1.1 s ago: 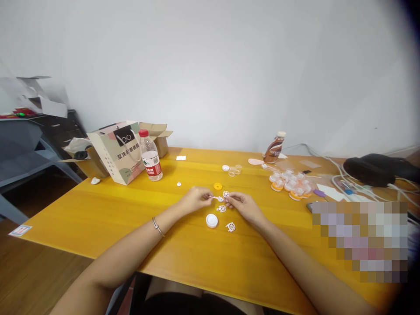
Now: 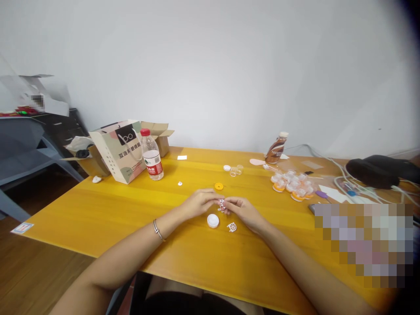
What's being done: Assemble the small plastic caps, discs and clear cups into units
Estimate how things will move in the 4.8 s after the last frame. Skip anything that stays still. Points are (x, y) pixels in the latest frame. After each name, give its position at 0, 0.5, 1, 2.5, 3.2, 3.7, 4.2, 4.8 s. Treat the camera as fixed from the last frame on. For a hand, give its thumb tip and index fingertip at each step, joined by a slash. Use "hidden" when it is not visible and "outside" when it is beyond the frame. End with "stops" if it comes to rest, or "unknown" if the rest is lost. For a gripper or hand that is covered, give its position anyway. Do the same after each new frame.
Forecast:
white lattice plastic disc: (221, 203) (220, 202) (220, 203) (215, 201) (217, 194) (219, 199) (221, 197) (211, 211)
white lattice plastic disc: (223, 205) (223, 204) (223, 203) (224, 197) (225, 195) (223, 199) (224, 197) hidden
left hand: (218, 201)/(227, 199) (218, 201)/(226, 198) (218, 202)/(227, 199) (215, 197)/(211, 199) (217, 195)/(220, 191) (218, 200)/(225, 194) (221, 199)/(223, 190) (213, 215)/(218, 212)
right hand: (223, 203)/(220, 207) (223, 202)/(220, 208) (224, 205)/(221, 206) (227, 198)/(227, 196) (225, 199)/(226, 192) (222, 203)/(224, 196) (223, 201)/(225, 196) (216, 231)/(217, 213)

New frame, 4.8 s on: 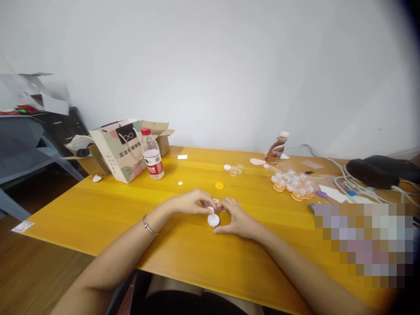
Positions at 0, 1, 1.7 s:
round white plastic lid: (213, 220) (219, 214) (225, 202)
white lattice plastic disc: (211, 211) hidden (219, 202)
left hand: (214, 214)/(218, 211) (222, 202)/(221, 198) (231, 174)/(231, 168)
right hand: (216, 231)/(217, 212) (219, 222)/(218, 212) (226, 209)/(223, 198)

